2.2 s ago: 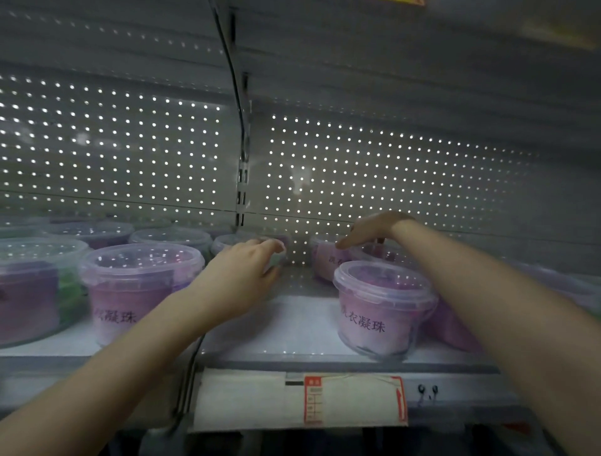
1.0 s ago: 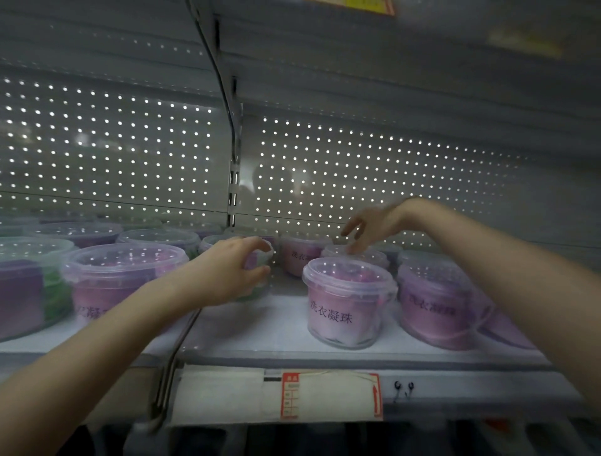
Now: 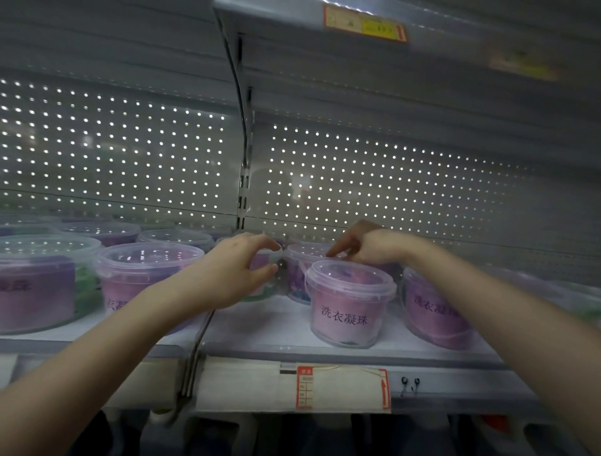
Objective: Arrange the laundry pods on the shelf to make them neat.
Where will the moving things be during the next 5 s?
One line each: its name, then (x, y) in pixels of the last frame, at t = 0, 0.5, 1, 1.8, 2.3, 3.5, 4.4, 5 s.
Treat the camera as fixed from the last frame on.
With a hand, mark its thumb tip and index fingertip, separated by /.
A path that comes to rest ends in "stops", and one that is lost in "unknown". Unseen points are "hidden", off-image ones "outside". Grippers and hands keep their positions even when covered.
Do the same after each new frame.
pink laundry pod tub with clear lid: (348, 303) (348, 303) (348, 303) (348, 303) (332, 305) (258, 305) (258, 305) (247, 296)
tub of pink and blue pods: (306, 269) (302, 268) (304, 266) (305, 265) (318, 264) stops
left hand: (280, 258)/(285, 235) (280, 257)/(284, 237) (280, 257)/(286, 238) (280, 263)/(289, 247) (279, 265)/(290, 248) (299, 245)/(308, 232) (255, 253)/(258, 235) (216, 259)/(225, 242)
right hand: (341, 267)/(326, 254) (327, 260)/(330, 257) (351, 270)/(335, 256) (341, 259)/(339, 252) (356, 304)/(335, 259) (397, 284)/(404, 244) (313, 318)/(317, 263) (258, 308)/(276, 256)

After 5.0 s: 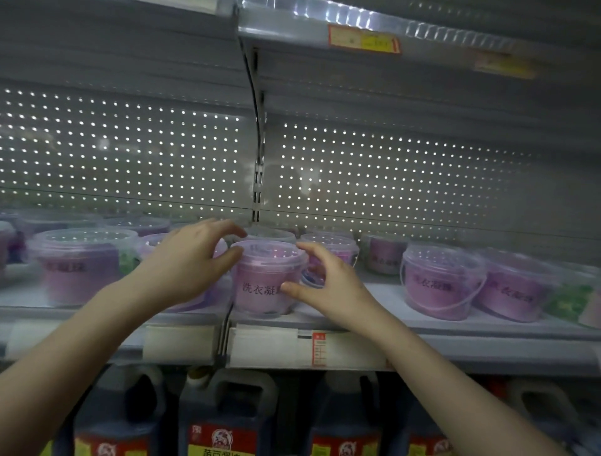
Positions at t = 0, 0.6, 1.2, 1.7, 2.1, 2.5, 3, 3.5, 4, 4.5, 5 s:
pink laundry pod tub with clear lid: (269, 276) (244, 276) stops
deep pink pod tub with handle: (442, 281) (445, 282) (409, 282) (357, 284) (364, 283) stops
pod tub with pale pink label: hidden hidden (497, 267) (497, 267) (497, 267) (461, 269) (419, 267) (397, 262) (393, 263) (393, 263) (402, 264)
pink-labelled pod tub: (384, 254) (384, 254) (384, 254) (384, 254) (384, 254) (384, 254) (398, 255) (412, 256) (408, 255) (413, 254) hidden
left hand: (242, 245)/(249, 231) (347, 248)/(347, 236) (351, 244)/(352, 232) (342, 235)/(344, 227) (357, 235)/(359, 227) (362, 233)/(364, 227) (364, 231)/(367, 233) (371, 234)/(370, 234) (368, 223)/(361, 229) (390, 232)/(386, 235) (408, 235)/(402, 236)
right hand: (279, 285)/(293, 242) (438, 279)/(444, 240) (422, 281)/(422, 258) (368, 285)/(366, 251) (430, 262)/(432, 236) (445, 277)/(455, 251) (409, 277)/(412, 250) (402, 276)/(410, 237) (422, 266)/(392, 257) (435, 273)/(416, 247) (420, 293)/(402, 259)

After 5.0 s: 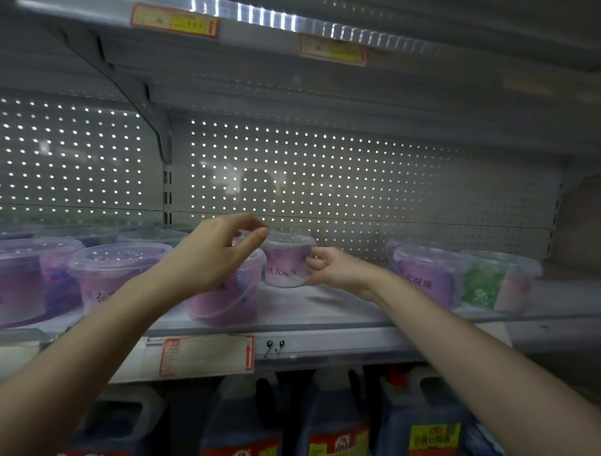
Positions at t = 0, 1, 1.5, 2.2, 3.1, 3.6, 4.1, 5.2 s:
purple-pink laundry pod tub: (428, 276) (437, 281) (377, 265) (346, 247) (351, 248) (351, 248) (351, 248) hidden
pink-labelled tub of purple and blue pods: (401, 251) (401, 251) (401, 251) (401, 251) (408, 262) (373, 262) (361, 261) (350, 260)
left hand: (265, 229)/(269, 230) (343, 258)/(343, 250) (321, 265)/(316, 241) (297, 246)/(298, 241) (307, 246)/(313, 249) (306, 254)/(307, 246) (317, 268)/(323, 239) (349, 262)/(351, 240)
right hand: (309, 289)/(299, 255) (433, 273)/(436, 252) (374, 263)/(383, 253) (341, 244)/(349, 245) (421, 256)/(415, 246) (390, 262)/(379, 234) (371, 262)/(369, 239) (447, 261)/(442, 241)

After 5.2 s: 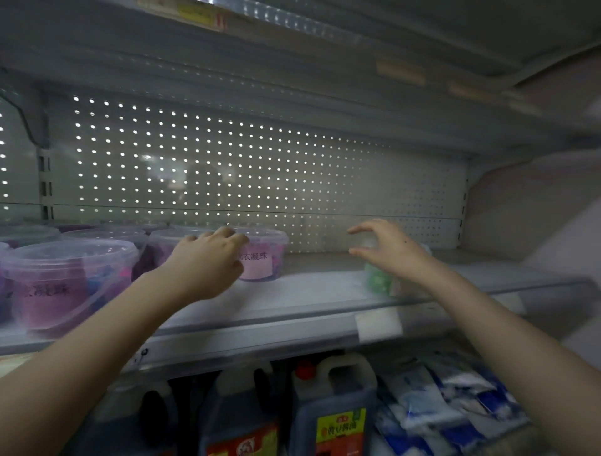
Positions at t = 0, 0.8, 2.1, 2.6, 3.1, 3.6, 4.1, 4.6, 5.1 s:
deep pink pod tub with handle: (68, 285) (68, 285) (68, 285) (68, 285) (75, 286) (96, 284) (239, 274) (320, 266) (326, 257)
tub of green pods: (393, 273) (336, 257) (299, 242) (286, 245) (268, 249) (268, 249) hidden hidden hidden
left hand: (243, 255)/(251, 232) (277, 252)/(283, 230) (259, 251)/(268, 222) (159, 238)/(177, 204) outside outside (130, 287)/(151, 256) (265, 273)/(268, 251) (284, 261)/(282, 232)
right hand: (348, 249)/(346, 230) (349, 257)/(351, 236) (312, 242)/(306, 230) (258, 241)/(248, 230) (48, 297)/(76, 238) (93, 282)/(97, 252) (252, 276)/(250, 251) (338, 266)/(332, 245) (333, 259)/(327, 246)

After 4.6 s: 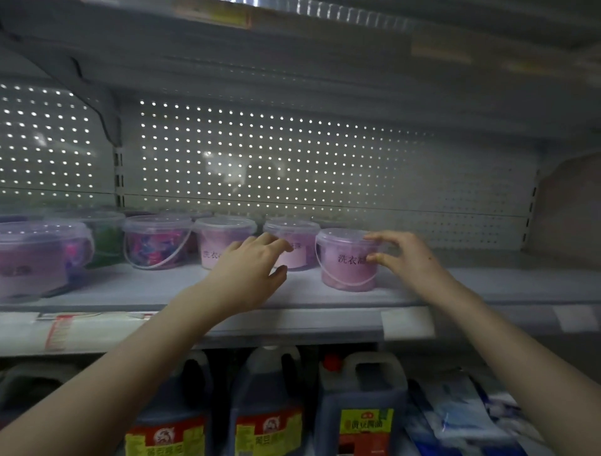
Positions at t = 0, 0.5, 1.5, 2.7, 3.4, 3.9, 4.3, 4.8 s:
pink laundry pod tub with clear lid: (39, 259) (39, 259) (39, 259) (28, 259) (187, 259) (358, 259) (420, 256) (393, 246)
deep pink pod tub with handle: (348, 259) (356, 250) (344, 245) stops
left hand: (290, 261)/(295, 240) (311, 252)/(311, 223) (281, 268)/(285, 238) outside (80, 312)/(110, 288) (271, 302)/(278, 283) (366, 293)/(356, 283) (386, 271)/(366, 264)
right hand: (366, 260)/(362, 238) (363, 253)/(358, 239) (343, 248)/(343, 229) outside/(8, 226) (187, 251)/(189, 234) (375, 257)/(373, 241) (438, 252)/(435, 240) (413, 239)/(408, 233)

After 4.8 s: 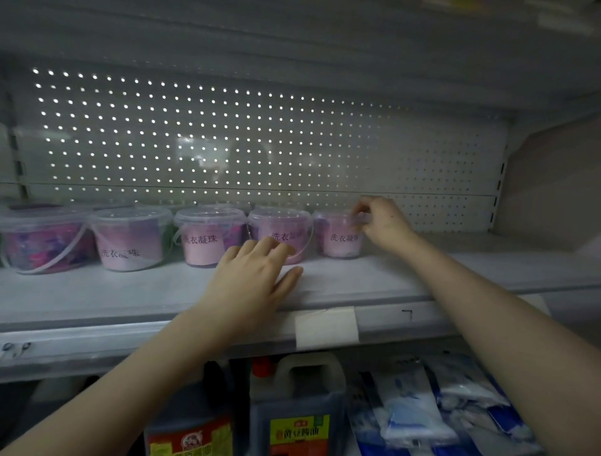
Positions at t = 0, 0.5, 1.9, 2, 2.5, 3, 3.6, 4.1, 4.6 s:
pink laundry pod tub with clear lid: (339, 233) (330, 226) (316, 228) (316, 228) hidden hidden hidden hidden hidden
pink and violet laundry pod tub: outside outside outside outside outside outside outside (145, 259) (298, 252)
left hand: (300, 269)/(289, 258) (281, 252)/(272, 240) (117, 276)/(138, 259) (41, 291)/(74, 269) outside outside outside outside (172, 325)/(184, 301)
right hand: (358, 225)/(352, 219) (348, 218)/(343, 217) (233, 235)/(216, 220) (184, 242)/(166, 226) outside outside outside (97, 265)/(102, 235) (300, 253)/(300, 228)

